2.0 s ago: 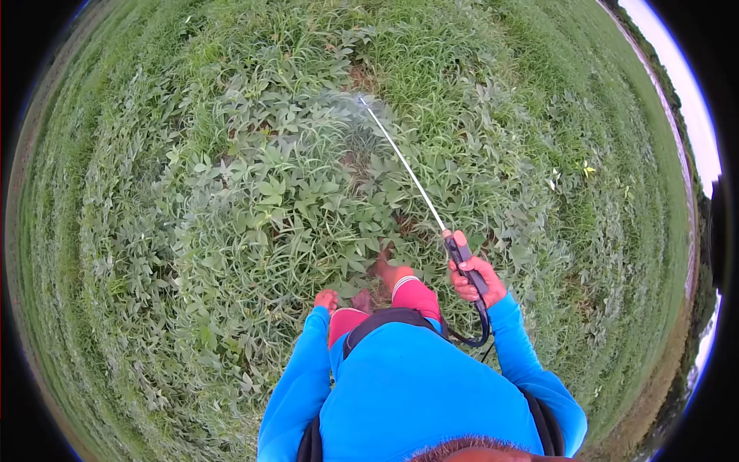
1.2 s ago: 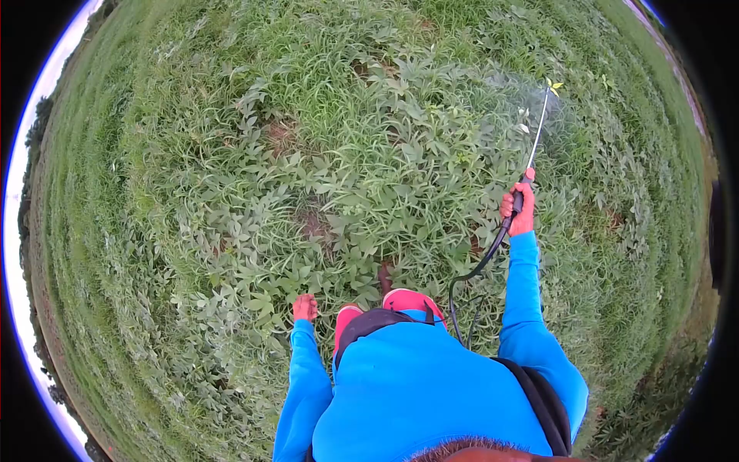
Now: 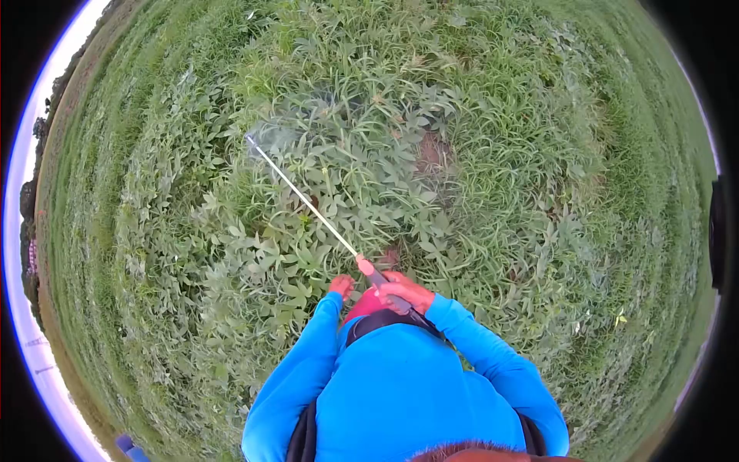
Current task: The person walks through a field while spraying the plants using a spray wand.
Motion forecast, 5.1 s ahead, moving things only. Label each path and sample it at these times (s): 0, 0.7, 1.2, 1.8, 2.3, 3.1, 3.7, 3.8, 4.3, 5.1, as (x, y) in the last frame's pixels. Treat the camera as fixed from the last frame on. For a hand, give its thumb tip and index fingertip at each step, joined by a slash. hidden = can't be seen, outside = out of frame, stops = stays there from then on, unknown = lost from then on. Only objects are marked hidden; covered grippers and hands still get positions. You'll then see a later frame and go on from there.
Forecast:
spray wand with black handle: (335, 232) (277, 154) (421, 148) (557, 146) (626, 167) (579, 79) outside outside outside outside
left hand: (350, 279)/(353, 282) (331, 231)/(334, 235) (349, 234)/(351, 238) (373, 200)/(374, 205) (417, 122)/(417, 129) (402, 109)/(403, 115) (412, 77)/(414, 81) (406, 70)/(407, 75) (389, 54)/(391, 60) (423, 40)/(425, 45)
right hand: (381, 292)/(378, 288) (314, 189)/(315, 197) (454, 224)/(450, 222) (555, 197)/(546, 194) (618, 172)/(611, 171) (581, 104)/(576, 103) (472, 7)/(468, 11) outside outside outside

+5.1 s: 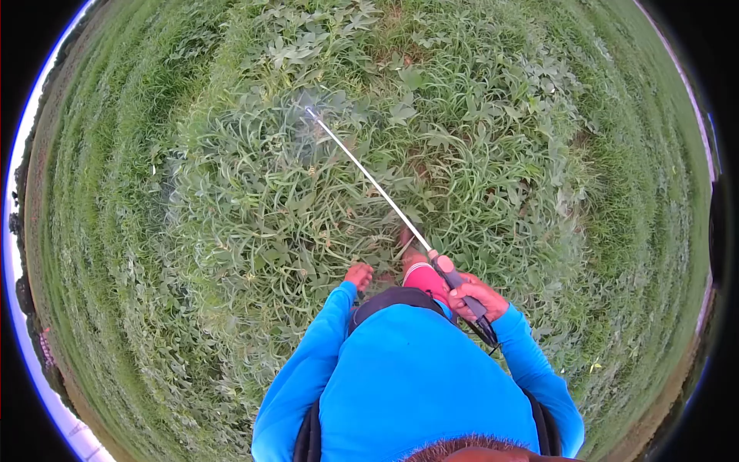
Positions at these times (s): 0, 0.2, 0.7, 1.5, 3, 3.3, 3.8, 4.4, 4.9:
spray wand with black handle: (402, 216) (470, 188) (582, 143) (562, 85) outside outside outside outside outside
left hand: (367, 265)/(371, 270) (373, 247)/(376, 252) (466, 140)/(465, 152) outside outside (336, 4)/(345, 11) (344, 42)/(346, 49) (339, 9)/(340, 14) outside/(345, 6)
right hand: (456, 292)/(451, 290) (507, 267)/(498, 265) (590, 195)/(581, 193) (572, 122)/(562, 121) outside outside outside outside outside

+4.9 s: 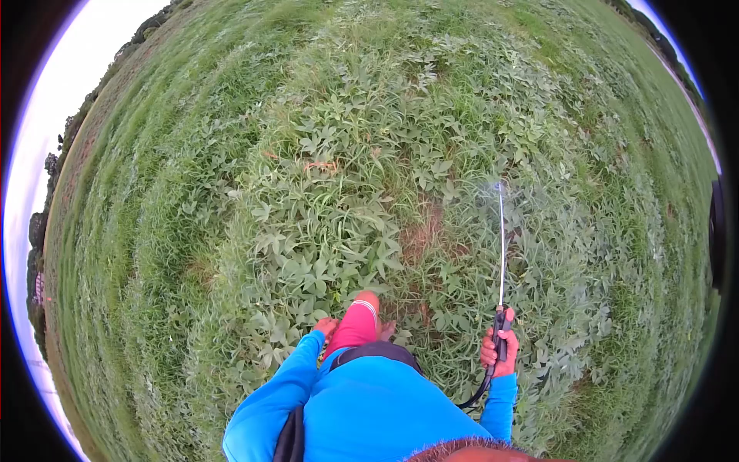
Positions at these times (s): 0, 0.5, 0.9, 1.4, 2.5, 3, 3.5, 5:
spray wand with black handle: (502, 277) (317, 179) (269, 129) (347, 107) (570, 107) (539, 81) (463, 62) (393, 11)
left hand: (337, 320)/(338, 327) (357, 268)/(359, 274) (342, 215)/(344, 223) (337, 228)/(339, 233) (393, 133)/(393, 140) (394, 101)/(394, 109) (395, 100)/(396, 106) (392, 80)/(395, 85)
right hand: (502, 332)/(493, 333) (364, 217)/(361, 222) (301, 142)/(302, 150) (379, 127)/(378, 132) (564, 121)/(558, 121) (540, 97)/(534, 97) (483, 76)/(477, 79) (414, 9)/(413, 14)

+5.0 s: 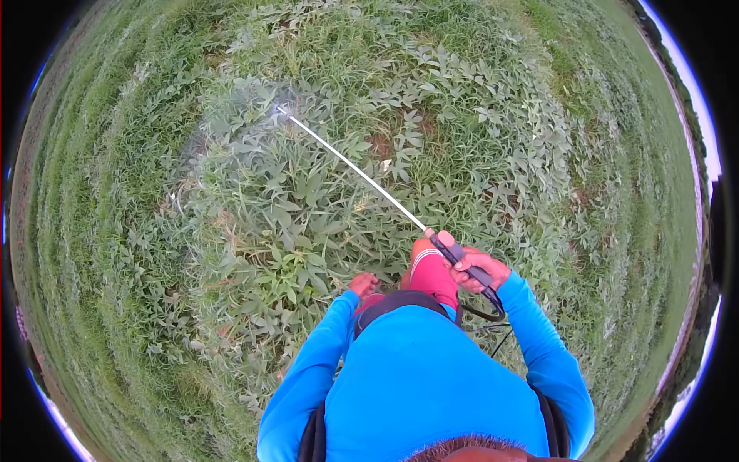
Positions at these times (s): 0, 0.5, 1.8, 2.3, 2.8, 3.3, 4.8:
spray wand with black handle: (398, 206) (533, 197) (570, 108) (478, 60) outside outside (543, 17)
left hand: (371, 275)/(374, 281) (387, 241)/(389, 250) (379, 101)/(382, 108) (390, 106)/(393, 114) (355, 85)/(359, 90) (346, 65)/(350, 71) (408, 25)/(407, 30)
right hand: (460, 265)/(452, 267) (553, 266)/(543, 266) (571, 139)/(565, 137) (508, 98)/(503, 101) (367, 4)/(367, 14) outside (559, 31)/(550, 31)

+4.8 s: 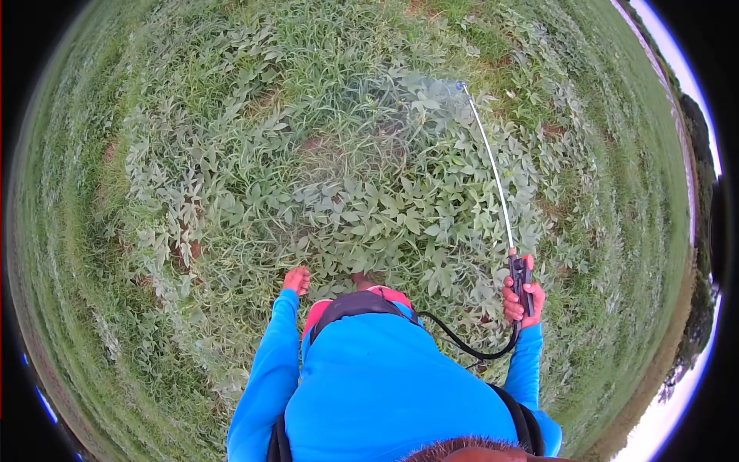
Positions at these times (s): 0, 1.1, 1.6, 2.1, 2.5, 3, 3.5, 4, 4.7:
spray wand with black handle: (502, 200) (356, 131) (160, 164) (115, 193) (125, 146) (200, 74) outside outside outside
left hand: (302, 267)/(306, 272) (266, 268)/(272, 272) (228, 202)/(236, 205) (200, 220)/(208, 224) (208, 215)/(216, 219) (210, 180)/(216, 185) (220, 138)/(224, 145) (206, 84)/(210, 90) (193, 100)/(199, 105)
right hand: (529, 285)/(513, 283) (408, 191)/(400, 197) (190, 163)/(202, 169) (129, 189)/(137, 194) (142, 147)/(152, 152) (214, 82)/(219, 88) (311, 8)/(303, 13) outside outside

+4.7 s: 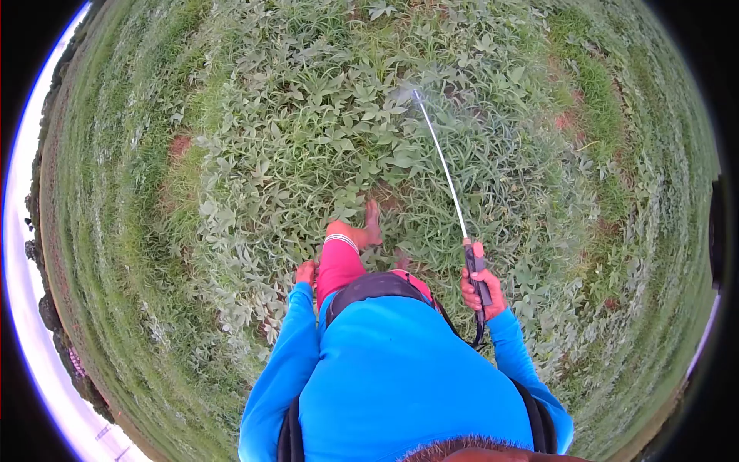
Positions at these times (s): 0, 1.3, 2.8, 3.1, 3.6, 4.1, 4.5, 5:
spray wand with black handle: (455, 200) (196, 106) outside outside outside outside outside outside
left hand: (311, 260)/(317, 265) (283, 188)/(289, 192) (320, 64)/(324, 72) (318, 40)/(322, 49) (305, 80)/(304, 86) (299, 34)/(304, 39) (274, 44)/(278, 49) (279, 33)/(285, 38)
right hand: (475, 274)/(467, 275) (214, 114)/(224, 121) (534, 10)/(524, 10) outside outside outside outside outside

